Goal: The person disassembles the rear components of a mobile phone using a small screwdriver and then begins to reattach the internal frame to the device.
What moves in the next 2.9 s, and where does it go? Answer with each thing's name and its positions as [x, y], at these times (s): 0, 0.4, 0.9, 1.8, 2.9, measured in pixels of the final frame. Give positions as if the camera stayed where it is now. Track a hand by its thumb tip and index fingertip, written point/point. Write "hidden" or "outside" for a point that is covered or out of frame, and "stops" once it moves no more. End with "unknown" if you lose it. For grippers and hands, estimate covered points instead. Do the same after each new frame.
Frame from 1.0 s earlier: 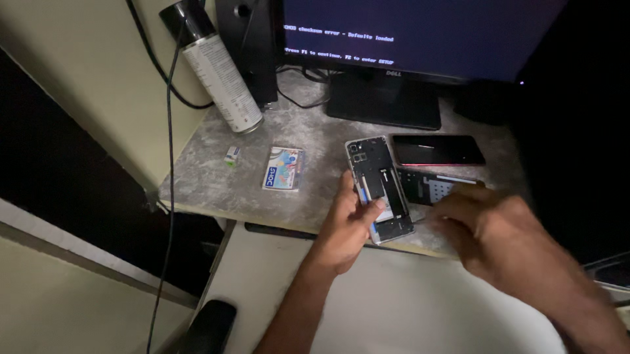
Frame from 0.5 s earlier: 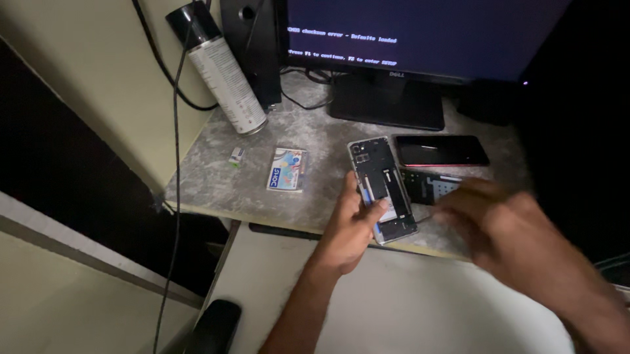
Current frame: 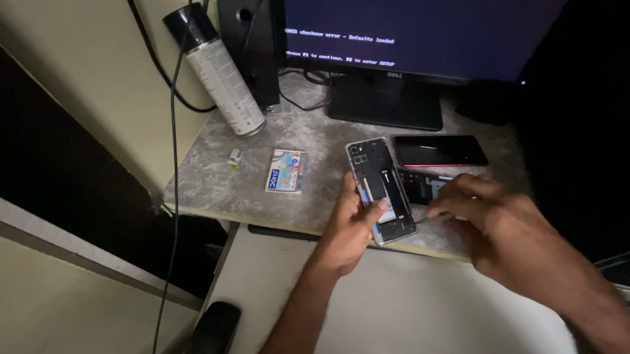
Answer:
opened smartphone with exposed internals: [381, 190] [380, 191] [380, 190] [377, 191] [347, 175]
small metal screwdriver: [443, 215] [449, 217] [454, 212] [498, 224] [498, 224]
left hand: [385, 203]/[378, 177] [383, 203]/[376, 177] [385, 202]/[376, 180] [387, 201]/[378, 179] [352, 191]/[338, 161]
right hand: [454, 235]/[426, 208] [448, 224]/[450, 214] [466, 226]/[465, 204] [414, 239]/[424, 238] [423, 202]/[417, 188]

